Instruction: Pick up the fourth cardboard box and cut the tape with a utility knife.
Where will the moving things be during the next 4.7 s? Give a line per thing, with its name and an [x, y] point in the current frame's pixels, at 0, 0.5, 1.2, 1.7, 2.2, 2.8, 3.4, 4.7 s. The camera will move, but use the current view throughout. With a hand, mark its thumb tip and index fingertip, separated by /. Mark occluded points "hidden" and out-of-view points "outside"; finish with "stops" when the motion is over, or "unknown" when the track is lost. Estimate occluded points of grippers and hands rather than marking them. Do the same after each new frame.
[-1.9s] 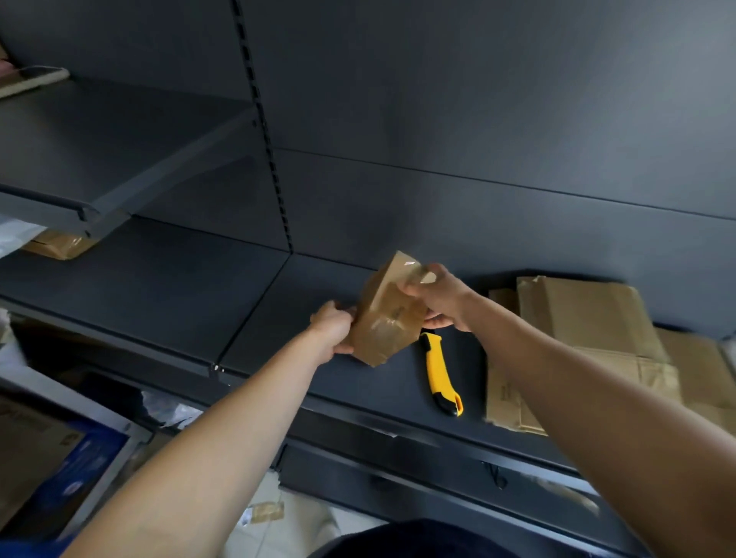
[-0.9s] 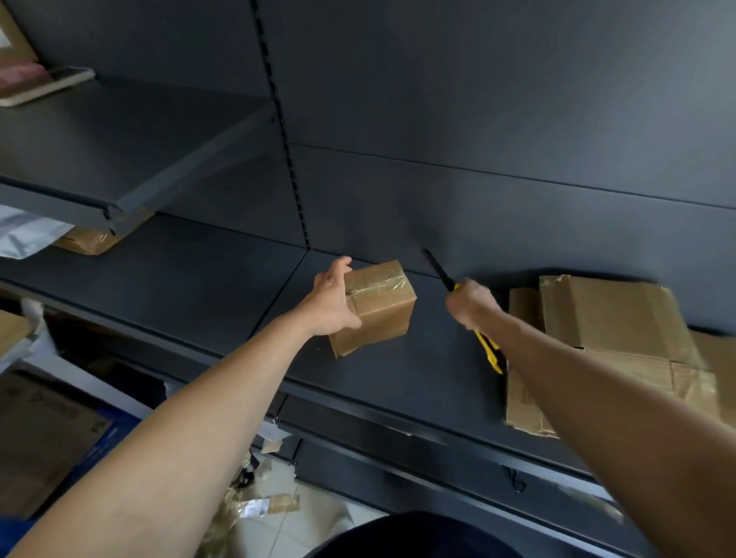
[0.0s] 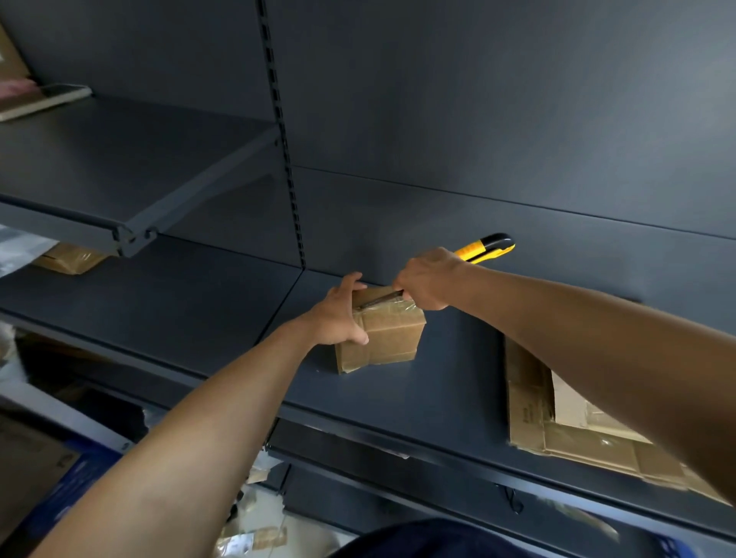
small taped cardboard box: [382, 330] [383, 329] [369, 338] [380, 338] [394, 340] [398, 341] [395, 340] [387, 339]
yellow utility knife: [454, 259] [491, 265] [479, 318] [474, 307] [468, 267] [481, 270] [557, 269] [480, 320]
left hand: [367, 343]/[361, 274] [365, 340]/[369, 279] [364, 283]/[327, 269] [411, 331]/[367, 291] [391, 348]/[384, 292] [389, 348]/[385, 299] [380, 345]/[383, 307] [402, 346]/[405, 316]
right hand: [414, 285]/[401, 287] [454, 282]/[432, 283] [448, 296]/[439, 279] [425, 277]/[426, 281] [425, 287]/[413, 294] [438, 289]/[417, 293] [502, 295]/[492, 300] [465, 318]/[453, 330]

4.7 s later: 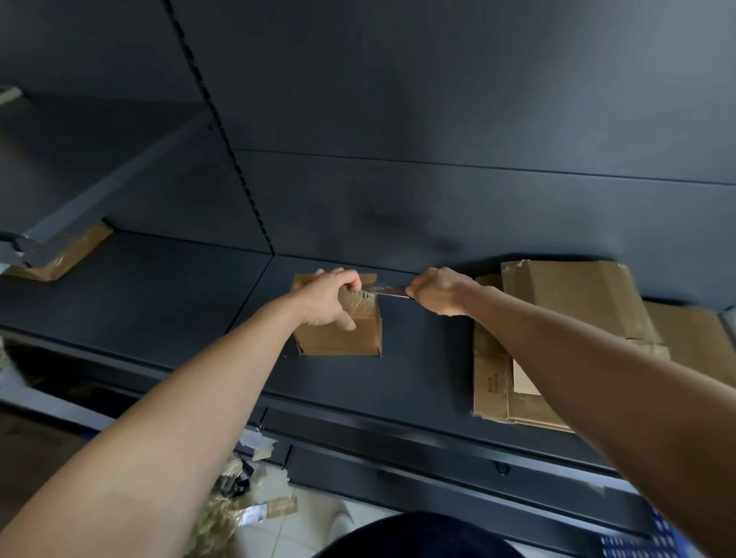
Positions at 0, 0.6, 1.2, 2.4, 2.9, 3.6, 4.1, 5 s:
yellow utility knife: [431, 295] [427, 299] [435, 316] [442, 319] [440, 321] [438, 321] [438, 322] [440, 310]
left hand: [356, 327]/[357, 296] [356, 334]/[357, 301] [356, 330]/[356, 295] [344, 299]/[349, 282] [338, 305]/[338, 306] [336, 300]/[342, 299] [347, 299]/[339, 303] [362, 311]/[337, 285]
right hand: [424, 292]/[412, 306] [417, 291]/[414, 306] [408, 309]/[429, 322] [406, 308]/[418, 326] [401, 311]/[418, 330] [403, 313]/[426, 323] [396, 299]/[414, 310] [390, 282]/[416, 268]

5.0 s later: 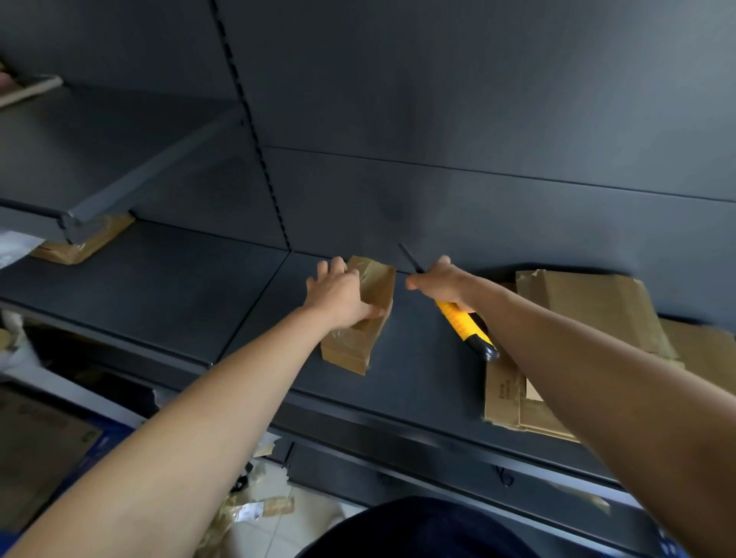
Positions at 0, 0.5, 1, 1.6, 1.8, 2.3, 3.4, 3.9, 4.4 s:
small taped cardboard box: [359, 318] [343, 307] [341, 302] [339, 299] [337, 296] [333, 295] [329, 302] stops
yellow utility knife: [455, 313] [442, 308] [435, 304] [432, 284] [411, 281] [396, 284] [395, 290] [392, 293] [386, 296]
left hand: [379, 309]/[355, 283] [334, 308]/[344, 279] [341, 293]/[339, 273] [330, 287]/[334, 266] [337, 291]/[339, 268] [333, 296]/[324, 266] [326, 304]/[322, 278] [329, 308]/[323, 272] [321, 302]/[314, 275]
right hand: [408, 283]/[433, 271] [409, 271]/[405, 285] [401, 272]/[396, 284] [396, 252]/[389, 258] [369, 244]/[369, 250] [354, 248]/[354, 258] [346, 277]/[360, 273] [343, 278]/[359, 275] [337, 281]/[356, 275]

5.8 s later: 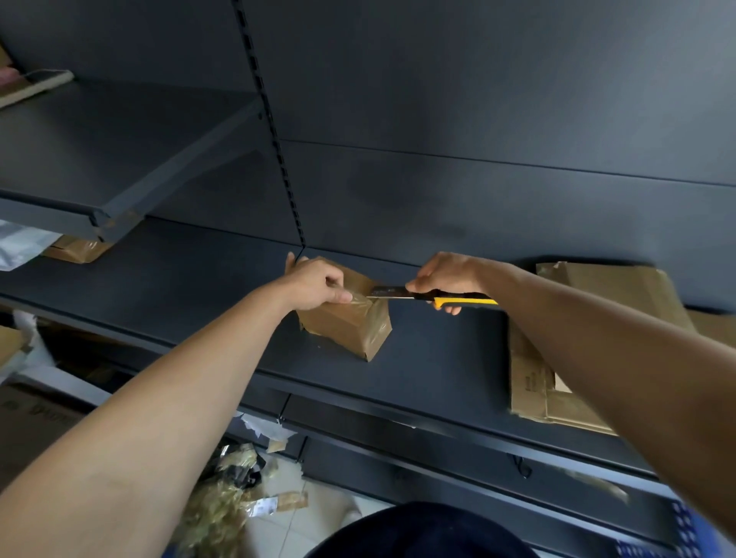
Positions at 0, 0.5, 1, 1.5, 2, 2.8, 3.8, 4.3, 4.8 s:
small taped cardboard box: [347, 313] [354, 314] [357, 304] [357, 308] [344, 313] [353, 315] [373, 291] [399, 280] [403, 250]
yellow utility knife: [446, 299] [431, 300] [446, 312] [462, 322] [452, 315] [491, 307] [450, 331] stops
left hand: [351, 293]/[334, 298] [352, 295]/[341, 300] [359, 276]/[347, 290] [354, 275]/[355, 259] [362, 290]/[348, 267] [360, 265]/[326, 240] [329, 288]/[325, 267] [340, 246]/[350, 253] [378, 250]/[383, 250]
right hand: [406, 284]/[422, 300] [391, 296]/[412, 308] [405, 301]/[425, 317] [409, 312]/[428, 329] [400, 305]/[422, 315] [456, 296]/[464, 304] [384, 255]/[394, 277] [427, 259]/[436, 269] [437, 228]/[447, 241]

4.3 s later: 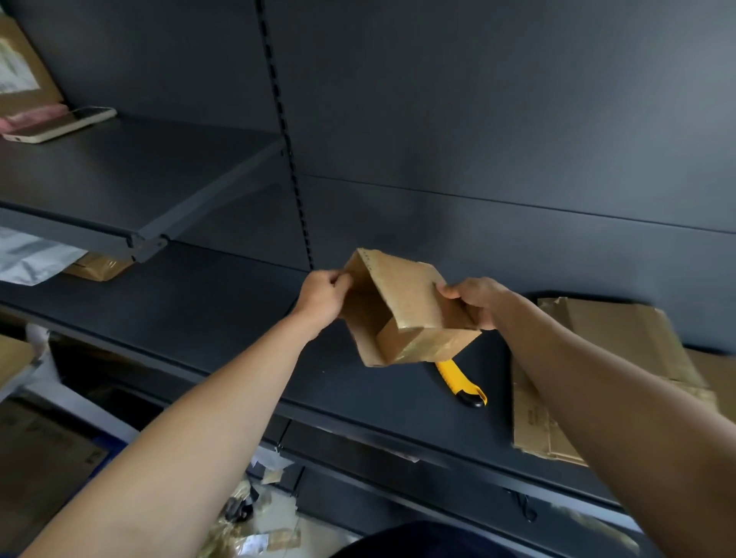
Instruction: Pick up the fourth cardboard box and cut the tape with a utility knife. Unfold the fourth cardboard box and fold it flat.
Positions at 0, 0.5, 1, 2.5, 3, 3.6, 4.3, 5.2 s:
small taped cardboard box: [405, 308] [408, 280] [457, 283] [617, 376] [614, 375] [641, 375] [677, 397] [609, 378]
small flattened cardboard boxes: [621, 347] [621, 347] [621, 347] [621, 347] [646, 387] [577, 362] [592, 373] [658, 402]
left hand: [349, 274]/[359, 281] [386, 279]/[390, 280] [431, 291]/[419, 287] [569, 367]/[555, 373] [555, 333]/[545, 349] [515, 327]/[500, 333] [530, 356]/[497, 355] [587, 363]/[540, 350]
right hand: [432, 289]/[440, 300] [441, 260]/[451, 273] [508, 249]/[519, 260] [638, 368]/[649, 381] [648, 376]/[671, 383] [707, 377]/[706, 381] outside [648, 362]/[666, 374]

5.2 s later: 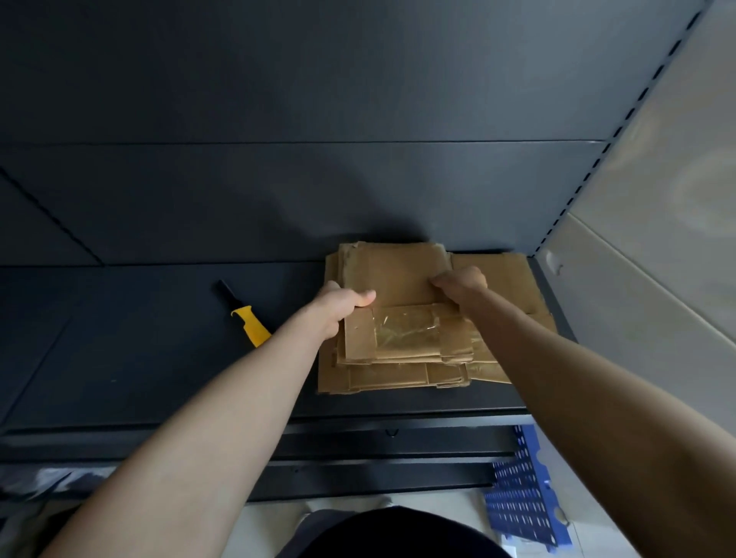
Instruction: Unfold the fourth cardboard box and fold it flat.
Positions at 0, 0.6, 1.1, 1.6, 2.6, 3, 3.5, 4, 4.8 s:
small taped cardboard box: [400, 301] [324, 312] [323, 315] [302, 310] [133, 349] [97, 345] [97, 345] [128, 348] [108, 340]
small flattened cardboard boxes: [393, 322] [323, 330] [321, 333] [304, 327] hidden hidden hidden [140, 409] [126, 402]
stack of large flattened cardboard boxes: [393, 374] [407, 320] [402, 319] [392, 310] [269, 316] [240, 326] [255, 338] [260, 335] [261, 321]
left hand: [376, 293]/[346, 290] [296, 308]/[281, 308] [293, 310]/[278, 312] [270, 305]/[265, 309] [91, 339]/[68, 342] [167, 295]/[152, 293] [214, 337]/[183, 305] [137, 347]/[91, 353] [102, 340]/[76, 345]
right hand: [429, 278]/[450, 283] [427, 301]/[435, 299] [428, 297]/[442, 300] [408, 289]/[418, 287] [304, 279]/[320, 277] [275, 295]/[293, 297] [265, 312]/[307, 312] [278, 310]/[316, 307] [287, 293]/[315, 291]

